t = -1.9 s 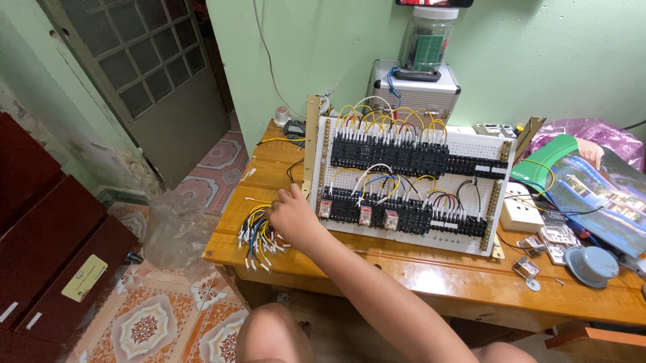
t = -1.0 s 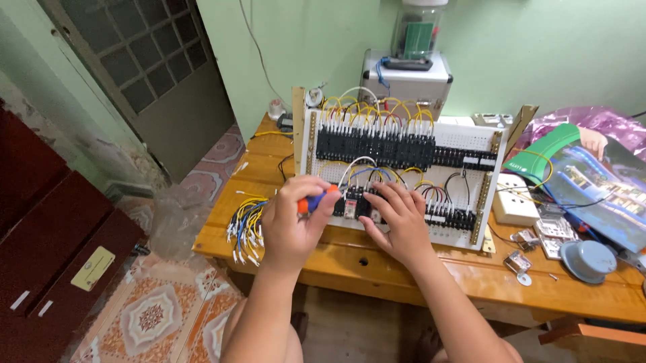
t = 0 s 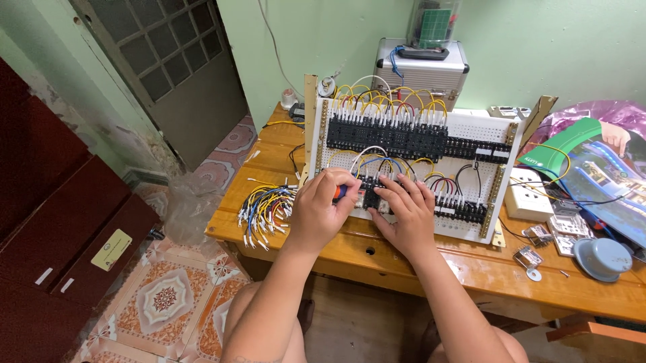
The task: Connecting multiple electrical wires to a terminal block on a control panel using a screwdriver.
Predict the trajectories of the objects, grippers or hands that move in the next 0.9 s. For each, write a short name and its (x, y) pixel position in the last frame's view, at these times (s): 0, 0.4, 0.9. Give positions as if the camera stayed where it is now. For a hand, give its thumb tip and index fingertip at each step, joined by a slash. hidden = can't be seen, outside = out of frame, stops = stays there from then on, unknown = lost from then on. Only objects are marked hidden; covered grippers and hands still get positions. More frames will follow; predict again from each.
orange and blue screwdriver: (341, 192) (349, 196) (359, 201)
left hand: (358, 185)/(352, 185) (368, 195)/(370, 189) (368, 205)/(356, 190)

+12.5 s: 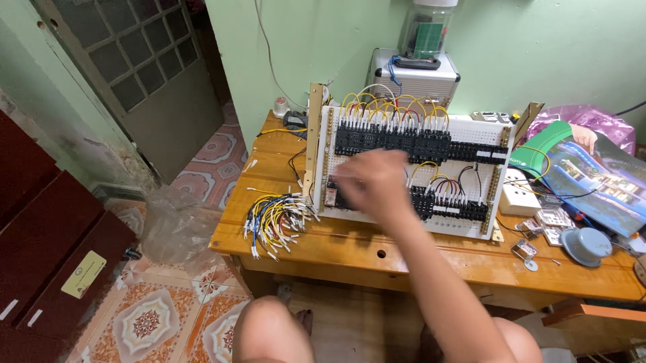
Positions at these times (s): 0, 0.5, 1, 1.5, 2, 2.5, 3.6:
orange and blue screwdriver: hidden hidden (446, 276) (392, 188) (401, 197) (420, 207) (417, 205)
right hand: (340, 176)/(340, 173) (401, 180)/(405, 174) (403, 180)/(406, 169) (405, 175)/(405, 171) (404, 175)/(406, 174) (402, 181)/(404, 176) (401, 180)/(403, 173)

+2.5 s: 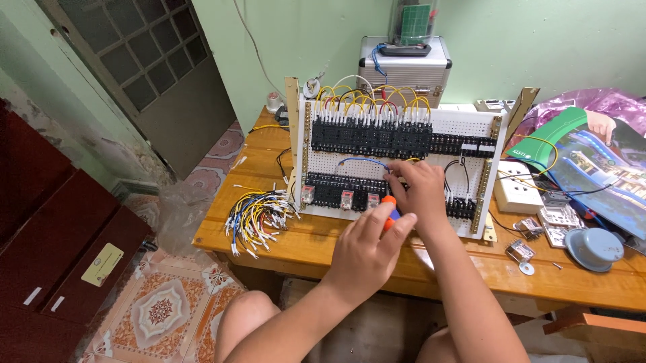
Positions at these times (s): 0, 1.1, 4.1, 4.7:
orange and blue screwdriver: (390, 206) (386, 204) (306, 225) (366, 195)
left hand: (396, 230)/(410, 217) (405, 220)/(397, 205) (288, 247)/(262, 237) (370, 202)/(361, 200)
right hand: (387, 175)/(389, 171) (385, 175)/(387, 167) (415, 165)/(413, 164) (395, 179)/(396, 178)

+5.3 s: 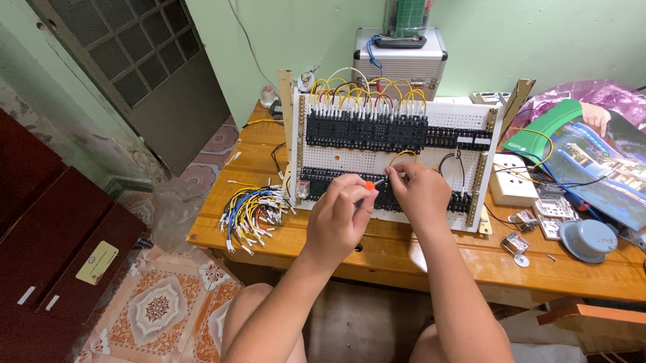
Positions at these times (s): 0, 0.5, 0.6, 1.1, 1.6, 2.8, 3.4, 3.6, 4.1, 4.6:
orange and blue screwdriver: (368, 188) (378, 195) (384, 204) (389, 203) (388, 199) (383, 201) (388, 204) (389, 206) (392, 201) (393, 202)
left hand: (374, 198)/(366, 199) (389, 208)/(387, 213) (392, 213)/(401, 214) (413, 224)/(400, 209) (399, 232)/(391, 199) (399, 219)/(395, 203) (407, 235)/(403, 207) (408, 227)/(403, 214) (396, 222)/(396, 201) (403, 228)/(408, 209)

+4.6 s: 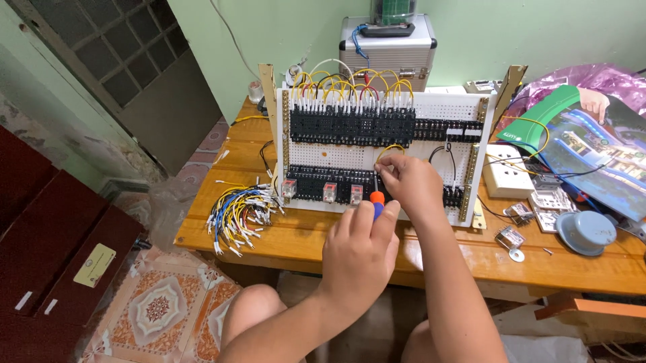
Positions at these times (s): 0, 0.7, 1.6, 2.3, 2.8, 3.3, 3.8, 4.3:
left hand: (389, 225)/(393, 205) (383, 220)/(403, 183) (385, 220)/(380, 189) (396, 218)/(368, 173) (387, 216)/(380, 180) (389, 205)/(382, 185) (387, 203)/(375, 184) (377, 216)/(392, 189)
right hand: (381, 171)/(379, 167) (379, 170)/(379, 167) (375, 166)/(379, 170) (388, 161)/(386, 158) (395, 153)/(394, 145) (394, 149)/(410, 146) (396, 147)/(405, 150) (381, 153)/(396, 154)

